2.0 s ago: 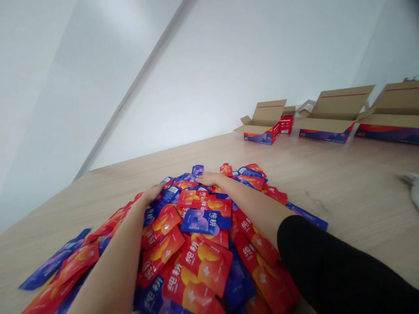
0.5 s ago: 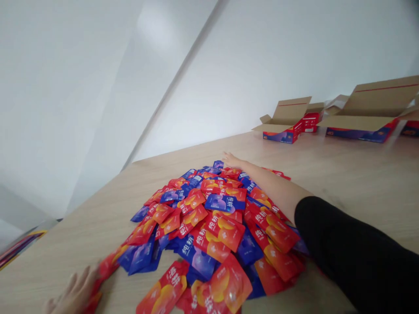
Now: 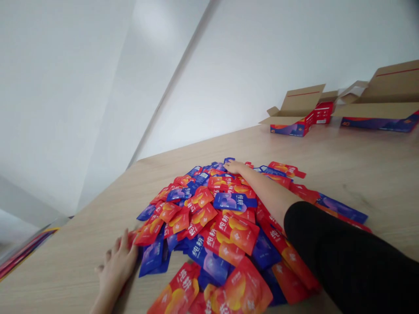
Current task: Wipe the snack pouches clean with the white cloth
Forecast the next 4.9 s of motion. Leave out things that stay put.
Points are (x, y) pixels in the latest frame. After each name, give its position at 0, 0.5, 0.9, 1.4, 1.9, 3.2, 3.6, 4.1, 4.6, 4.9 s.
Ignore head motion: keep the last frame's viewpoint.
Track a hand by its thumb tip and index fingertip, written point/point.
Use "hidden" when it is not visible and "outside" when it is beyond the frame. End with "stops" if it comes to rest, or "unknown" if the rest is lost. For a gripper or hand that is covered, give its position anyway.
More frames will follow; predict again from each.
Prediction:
pile of red and purple snack pouches: (226, 225) (229, 220) (228, 214) (229, 205) (229, 202) (232, 200) (234, 202) (225, 200) stops
purple snack pouch: hidden outside outside outside outside outside outside outside outside (373, 287)
white cloth: outside outside outside outside outside outside outside outside (403, 249) (319, 273)
left hand: (137, 241)/(128, 231) (173, 246)/(156, 227) (218, 259)/(195, 228) (236, 292)/(214, 250) (235, 270)/(221, 235) outside/(376, 267) outside outside outside outside

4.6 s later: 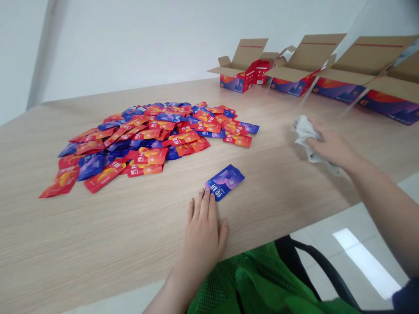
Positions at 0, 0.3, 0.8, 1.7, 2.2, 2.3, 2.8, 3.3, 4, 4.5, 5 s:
purple snack pouch: (223, 183) (229, 171) (217, 190) (218, 186) (222, 186) (222, 185) (232, 182) (227, 180) (222, 183) (234, 195) (227, 189)
white cloth: (267, 161) (220, 180) (247, 178) (257, 179) (264, 178) (265, 177) (270, 177) (277, 164) stops
left hand: (222, 219)/(215, 196) (223, 220)/(216, 200) (223, 222)/(216, 197) (225, 223)/(215, 196) (226, 223)/(217, 196) (226, 222)/(216, 196) (227, 199)/(231, 184) (226, 194)/(221, 166) (212, 159)/(206, 177) (223, 167)/(212, 189) (222, 168)/(216, 181)

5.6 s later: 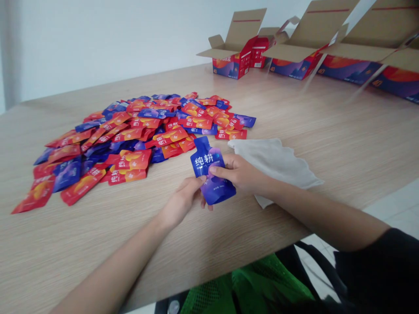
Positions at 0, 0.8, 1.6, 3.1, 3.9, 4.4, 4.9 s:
purple snack pouch: (212, 172) (218, 202) (224, 196) (211, 198) (203, 200) (207, 191) (206, 187)
white cloth: (275, 166) (275, 166) (257, 159) (247, 194) (239, 193) (238, 176) (239, 187)
left hand: (210, 176)/(213, 200) (193, 259)/(193, 240) (227, 256)/(222, 222) (212, 240)/(210, 209) (214, 237)/(201, 202) (212, 241)/(203, 203) (209, 242)/(202, 203)
right hand: (207, 170)/(214, 177) (226, 188)/(237, 189) (258, 164)/(246, 140) (217, 203)/(209, 180) (213, 205)/(202, 185) (244, 162)/(232, 157) (247, 201)/(230, 176)

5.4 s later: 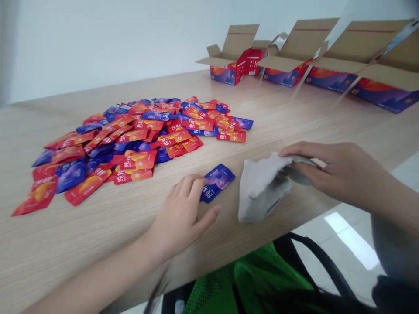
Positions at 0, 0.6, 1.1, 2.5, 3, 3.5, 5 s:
purple snack pouch: (216, 182) hidden hidden (219, 173) stops
white cloth: (267, 184) (308, 197) (279, 188) (274, 163) (266, 166) (273, 167) (259, 175)
left hand: (218, 208)/(212, 187) (247, 200)/(245, 192) (252, 171)/(244, 170) (249, 160)/(241, 159) (225, 165)/(228, 165) (269, 184)/(270, 168) (248, 189)/(251, 182)
right hand: (294, 163)/(278, 161) (354, 129)/(313, 123) (307, 158)/(305, 158) (307, 189)/(298, 182) (306, 189)/(298, 183) (308, 176)/(316, 171) (274, 174)/(275, 160)

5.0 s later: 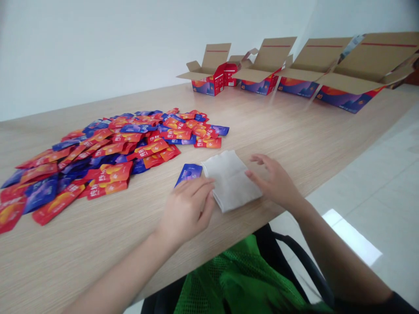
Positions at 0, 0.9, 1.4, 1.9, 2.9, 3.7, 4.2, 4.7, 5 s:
purple snack pouch: (189, 175) (189, 175) (189, 175) (189, 175) (181, 192) (179, 194) (181, 189) (186, 194) (186, 192)
white cloth: (230, 180) (228, 177) (205, 198) (216, 192) (187, 174) (184, 179) (180, 171) (190, 179) (191, 176)
left hand: (213, 194)/(219, 187) (222, 181)/(224, 173) (188, 200)/(196, 212) (196, 214)/(202, 189) (195, 223)/(180, 200) (191, 225)/(178, 199) (191, 226)/(178, 198) (190, 228)/(182, 202) (190, 228)/(182, 202)
right hand: (242, 178)/(245, 164) (244, 171)/(239, 162) (271, 171)/(269, 175) (218, 185)/(216, 180) (189, 196)/(181, 179) (188, 199)/(177, 181) (185, 190)/(175, 176) (193, 202)/(183, 184) (192, 201)/(182, 182)

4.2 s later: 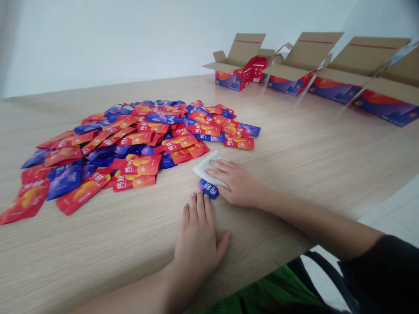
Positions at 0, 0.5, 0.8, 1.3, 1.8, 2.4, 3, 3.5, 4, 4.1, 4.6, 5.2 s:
purple snack pouch: (209, 188) (216, 194) (216, 193) (230, 176) (213, 195) (230, 174) (216, 187) (214, 189) (212, 192) (214, 185) (212, 187) (204, 197)
white cloth: (212, 168) (224, 179) (226, 176) (214, 185) (223, 178) (214, 187) (225, 168) (219, 170) (213, 175) (219, 164) (221, 169) (214, 180)
right hand: (217, 190)/(205, 174) (228, 205)/(215, 184) (226, 204)/(214, 181) (226, 205)/(212, 184) (228, 203)/(215, 182) (228, 201)/(213, 182) (230, 198)/(215, 178) (225, 200)/(211, 177) (223, 194)/(208, 176) (224, 188)/(210, 170) (229, 190)/(215, 172) (225, 203)/(204, 189)

